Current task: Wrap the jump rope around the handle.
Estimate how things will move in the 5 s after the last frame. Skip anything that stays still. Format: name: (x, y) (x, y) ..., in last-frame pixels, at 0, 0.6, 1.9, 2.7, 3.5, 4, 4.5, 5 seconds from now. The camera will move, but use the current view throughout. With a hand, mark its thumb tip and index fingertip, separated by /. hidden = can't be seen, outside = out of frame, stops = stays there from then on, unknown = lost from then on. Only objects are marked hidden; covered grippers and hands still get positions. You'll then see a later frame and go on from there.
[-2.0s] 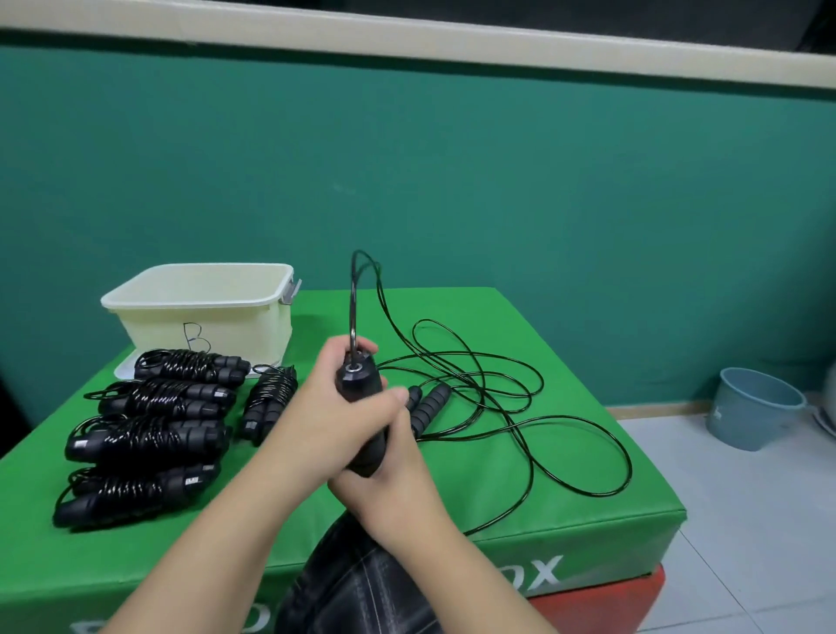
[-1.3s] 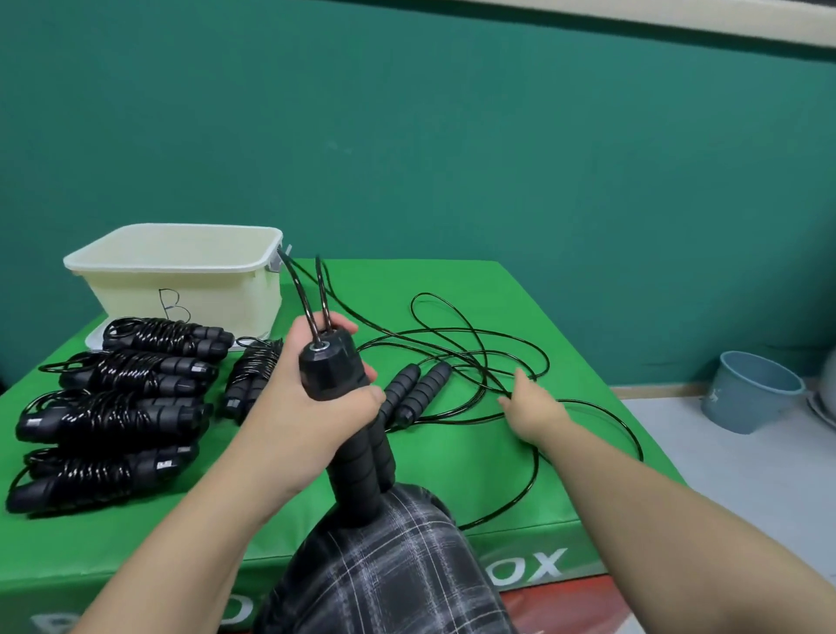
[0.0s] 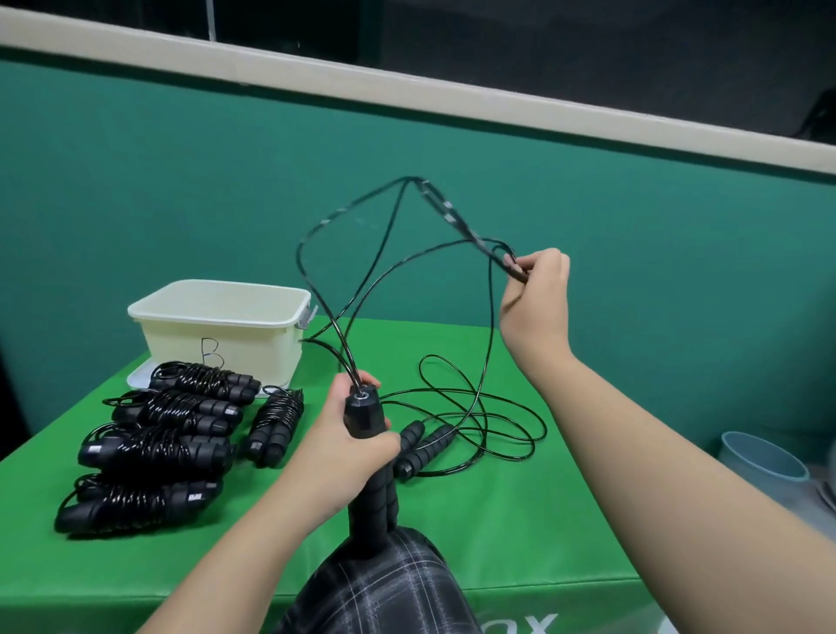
black jump rope with foam handles: (370, 464) (368, 464) (361, 449) (368, 454) (389, 483) (382, 483) (371, 499) (374, 488)
left hand: (404, 438)/(389, 391) (394, 438)/(387, 385) (320, 328)/(316, 395) (404, 416)/(392, 395) (422, 410)/(434, 383) (420, 495)/(397, 423) (396, 486)/(402, 393) (341, 384)/(269, 389)
right hand: (520, 263)/(516, 264) (407, 370)/(405, 371) (330, 501)/(360, 458) (330, 505)/(362, 452) (346, 540)/(381, 471) (334, 540)/(368, 468) (338, 565)/(362, 490) (351, 548)/(369, 494)

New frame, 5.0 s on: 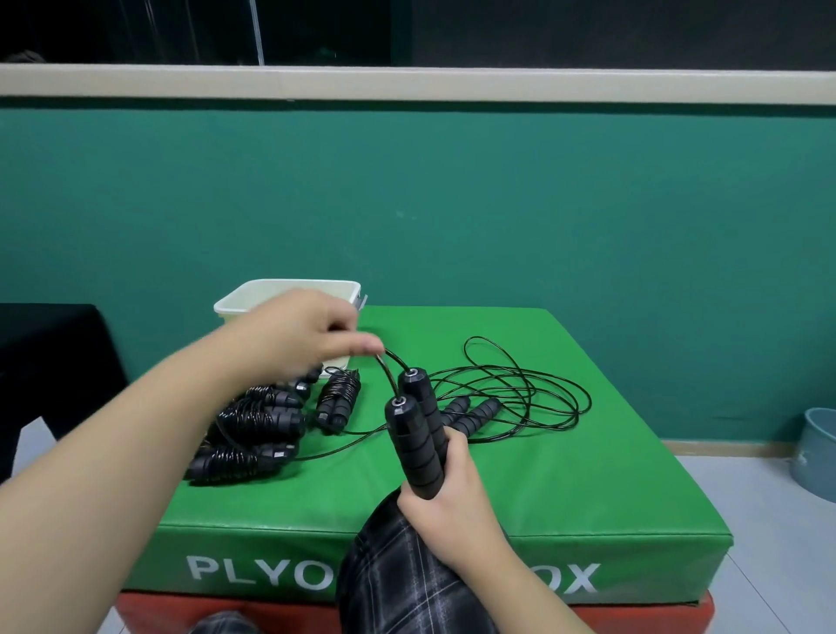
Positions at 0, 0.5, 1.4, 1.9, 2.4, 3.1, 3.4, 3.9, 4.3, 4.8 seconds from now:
black jump rope with foam handles: (419, 434) (425, 433) (396, 443) (445, 415) (454, 413) (444, 423) (414, 441) (413, 454) (449, 429) (423, 365)
left hand: (387, 348)/(333, 354) (353, 352)/(366, 368) (356, 382)/(324, 423) (362, 400)/(376, 412) (419, 471)/(440, 406) (372, 449)/(355, 452) (351, 386)/(359, 379) (415, 337)/(364, 353) (455, 374)/(440, 417) (433, 432)/(429, 458)
right hand: (405, 486)/(417, 443) (414, 486)/(422, 444) (403, 492)/(406, 452) (416, 459)/(444, 426) (410, 440)/(441, 417) (419, 463)/(438, 423) (404, 484)/(409, 429) (454, 490)/(432, 426) (458, 433)/(472, 393) (436, 392)/(464, 364)

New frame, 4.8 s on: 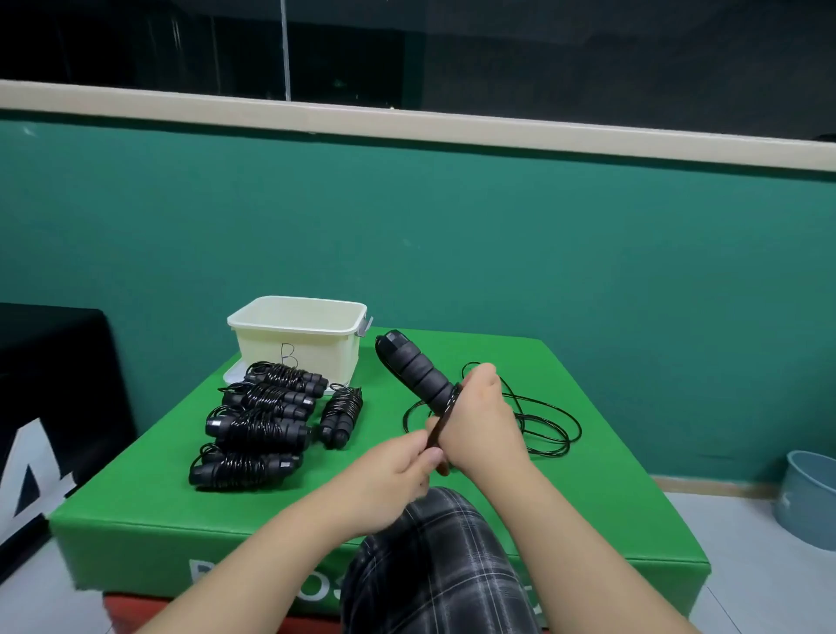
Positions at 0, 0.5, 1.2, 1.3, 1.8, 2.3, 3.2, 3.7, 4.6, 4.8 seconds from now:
black jump rope with foam handles: (432, 386) (399, 405) (379, 418) (372, 420) (382, 432) (390, 428) (385, 439) (392, 436) stops
left hand: (439, 447)/(436, 470) (404, 441)/(399, 437) (376, 434)/(363, 477) (374, 435)/(365, 472) (371, 451)/(388, 450) (385, 444)/(387, 457) (373, 466)/(377, 462) (370, 458)/(365, 486) (386, 459)/(381, 462) (384, 456)/(385, 460)
right hand: (442, 411)/(468, 387) (382, 449)/(409, 427) (392, 434)/(404, 413) (382, 439)/(401, 410) (371, 455)/(399, 425) (404, 451)/(400, 439) (370, 477)/(410, 419) (378, 464)/(401, 430) (420, 442)/(411, 421) (371, 462)/(416, 411)

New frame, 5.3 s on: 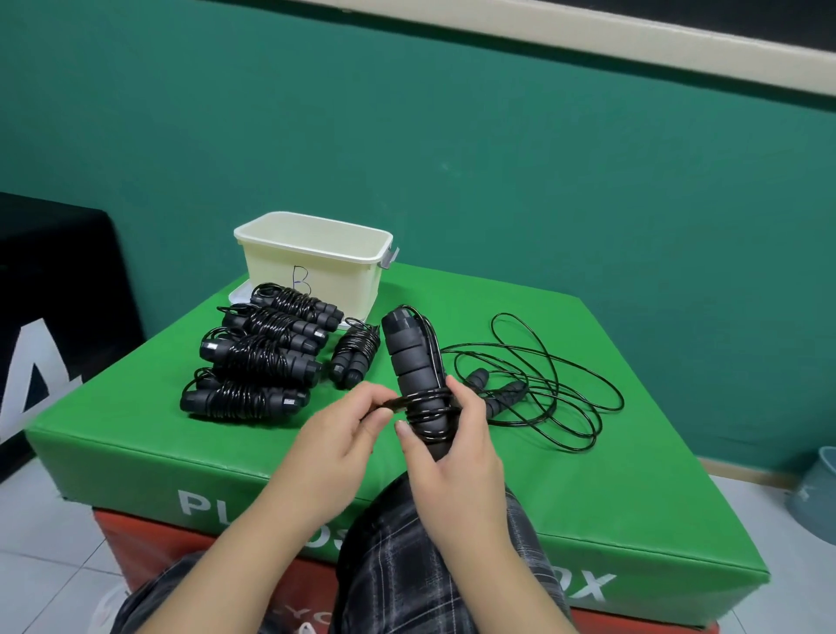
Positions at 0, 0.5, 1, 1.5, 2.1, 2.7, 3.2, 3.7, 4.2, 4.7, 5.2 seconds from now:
black jump rope with foam handles: (422, 386) (424, 386) (419, 394) (437, 384) (423, 387) (404, 397) (421, 387) (434, 381) (439, 382) (433, 386) (433, 390)
left hand: (392, 412)/(410, 410) (410, 406)/(410, 399) (413, 403)/(404, 430) (416, 422)/(437, 414) (404, 398)/(404, 398) (408, 434)/(375, 441) (400, 418)/(423, 405) (411, 390)/(387, 403) (424, 382)/(415, 419) (412, 402)/(419, 411) (409, 393)/(400, 395)
right hand: (393, 427)/(437, 375) (409, 432)/(434, 384) (451, 408)/(438, 386) (406, 426)/(461, 369) (408, 425)/(428, 388) (447, 404)/(432, 385) (390, 431)/(452, 364) (433, 426)/(445, 388) (473, 407)/(476, 376) (395, 425)/(454, 370) (425, 427)/(447, 382)

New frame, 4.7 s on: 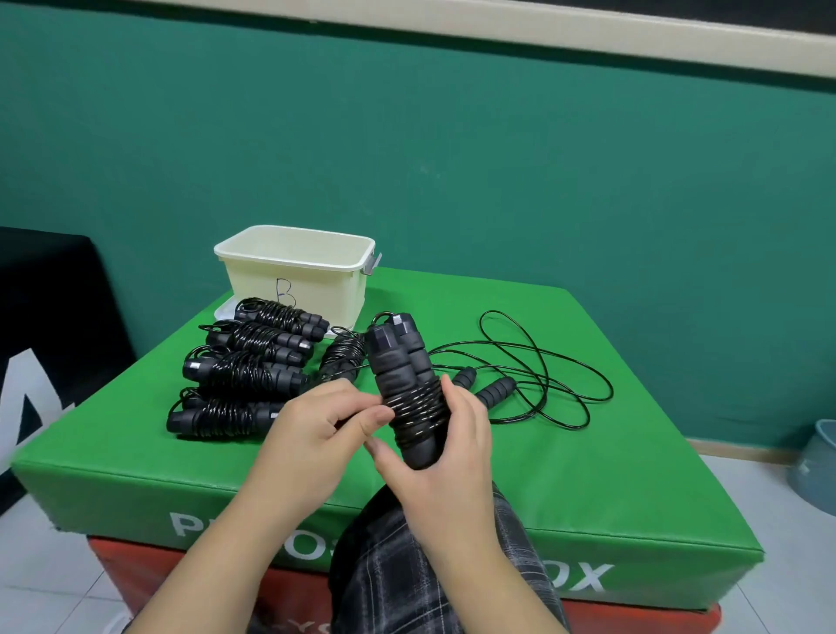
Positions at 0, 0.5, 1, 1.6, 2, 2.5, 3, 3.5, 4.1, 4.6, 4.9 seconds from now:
black jump rope with foam handles: (409, 391) (409, 395) (400, 408) (405, 400) (404, 400) (401, 402) (408, 399) (403, 401) (387, 415) (401, 408) (414, 405)
left hand: (387, 408)/(396, 417) (384, 399)/(379, 402) (393, 419)/(370, 437) (369, 413)/(374, 435) (377, 399)/(372, 412) (387, 409)/(364, 443) (371, 403)/(394, 412) (367, 399)/(357, 410) (374, 407)/(348, 447) (388, 411)/(370, 432) (384, 409)/(394, 401)
right hand: (372, 432)/(433, 373) (401, 433)/(423, 386) (445, 411)/(427, 387) (381, 437)/(431, 374) (395, 440)/(419, 384) (440, 413)/(420, 385) (386, 430)/(428, 374) (388, 440)/(408, 391) (427, 409)/(417, 396) (375, 438)/(437, 372) (381, 444)/(430, 367)

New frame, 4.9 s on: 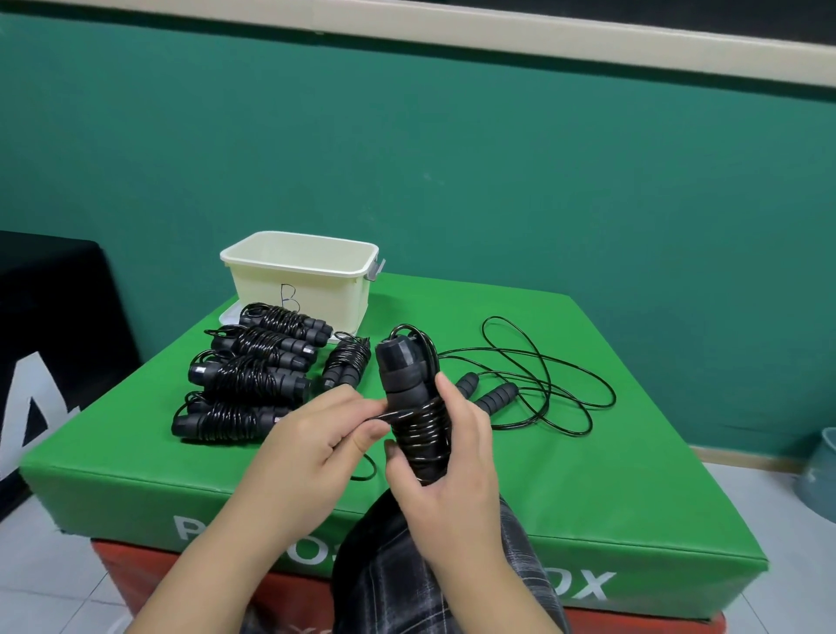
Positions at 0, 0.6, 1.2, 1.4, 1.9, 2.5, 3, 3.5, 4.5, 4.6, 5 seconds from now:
black jump rope with foam handles: (417, 410) (398, 422) (412, 407) (420, 401) (418, 398) (412, 407) (390, 422) (404, 413) (409, 402) (408, 403) (397, 411)
left hand: (387, 414)/(397, 406) (379, 413)/(374, 400) (397, 395)/(397, 407) (400, 403)/(401, 398) (394, 409)/(399, 396) (381, 420)/(390, 398) (363, 415)/(377, 402) (363, 393)/(376, 411) (339, 393)/(345, 402) (336, 397)/(349, 402) (376, 386)/(389, 395)
right hand: (384, 449)/(433, 373) (380, 463)/(411, 398) (440, 418)/(442, 388) (407, 428)/(452, 374) (376, 443)/(438, 369) (372, 461)/(428, 376) (365, 475)/(399, 399) (402, 437)/(416, 390) (377, 440)/(442, 374) (384, 451)/(437, 376) (390, 455)/(414, 386)

